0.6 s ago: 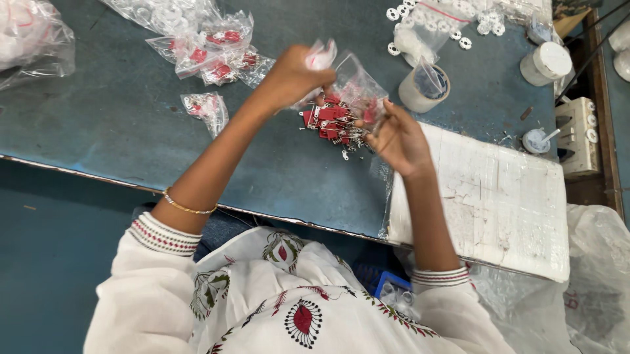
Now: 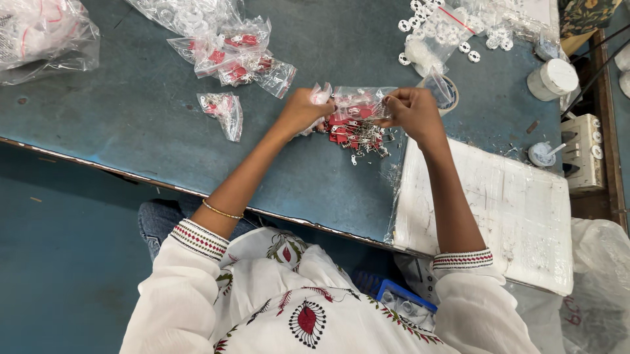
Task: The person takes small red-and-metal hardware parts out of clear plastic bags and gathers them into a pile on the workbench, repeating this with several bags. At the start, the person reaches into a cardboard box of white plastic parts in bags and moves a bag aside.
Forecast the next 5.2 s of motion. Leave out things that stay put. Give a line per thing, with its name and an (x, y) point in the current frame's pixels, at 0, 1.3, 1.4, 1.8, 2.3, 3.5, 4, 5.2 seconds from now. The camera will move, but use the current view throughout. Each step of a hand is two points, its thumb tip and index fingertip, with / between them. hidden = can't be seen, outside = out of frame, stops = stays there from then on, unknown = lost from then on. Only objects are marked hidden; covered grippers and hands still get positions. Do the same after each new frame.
bunch of crumpled empty plastic bags: (319, 98) (313, 105) (315, 107) (295, 111) (172, 92) (275, 146) (254, 146) (234, 147)
small clear bag of red-and-metal parts: (359, 102) (356, 75) (359, 72) (353, 75) (144, 68) hidden hidden hidden
small clear bag of red-and-metal parts: (214, 58) (214, 58) (214, 58) (214, 58) (220, 57) (290, 141) (275, 148) (264, 153)
left hand: (332, 107)/(329, 110) (324, 116)/(327, 101) (328, 115)/(330, 99) (313, 94)/(321, 92) (166, 63)/(159, 51) (287, 154)/(277, 143) (276, 151)/(275, 145) (252, 151)/(248, 151)
right hand: (388, 98)/(383, 104) (379, 70)/(388, 66) (386, 62)/(394, 58) (383, 69)/(386, 61) (213, 68)/(207, 40) (302, 145)/(300, 135) (281, 149)/(283, 142) (287, 158)/(298, 158)

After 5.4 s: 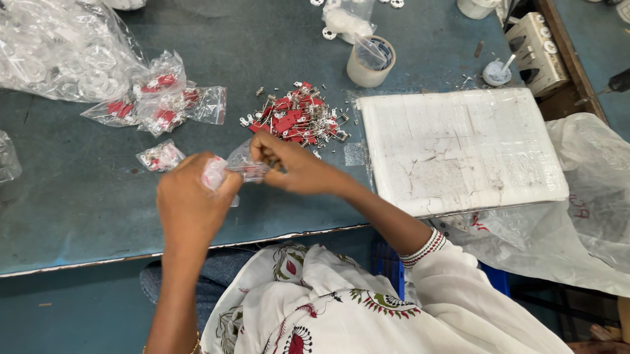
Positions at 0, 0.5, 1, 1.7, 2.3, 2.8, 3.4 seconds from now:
bunch of crumpled empty plastic bags: (214, 174) (226, 111) (265, 123) (253, 129) (116, 189) (217, 180) (209, 190)
small clear bag of red-and-metal parts: (247, 164) (288, 117) (314, 92) (305, 57) hidden hidden hidden
small clear bag of red-and-metal parts: (161, 156) (161, 156) (161, 156) (161, 156) (174, 156) (223, 174) (231, 195)
left hand: (232, 172)/(217, 171) (252, 113)/(249, 121) (280, 122)/(275, 113) (261, 106)/(268, 100) (109, 177)/(97, 173) (228, 176)/(226, 171) (233, 187)/(232, 185)
right hand: (265, 173)/(260, 158) (320, 111)/(294, 118) (334, 85)/(330, 98) (315, 50)/(321, 43) (190, 152)/(197, 151) (224, 155)/(233, 169) (234, 182)/(237, 180)

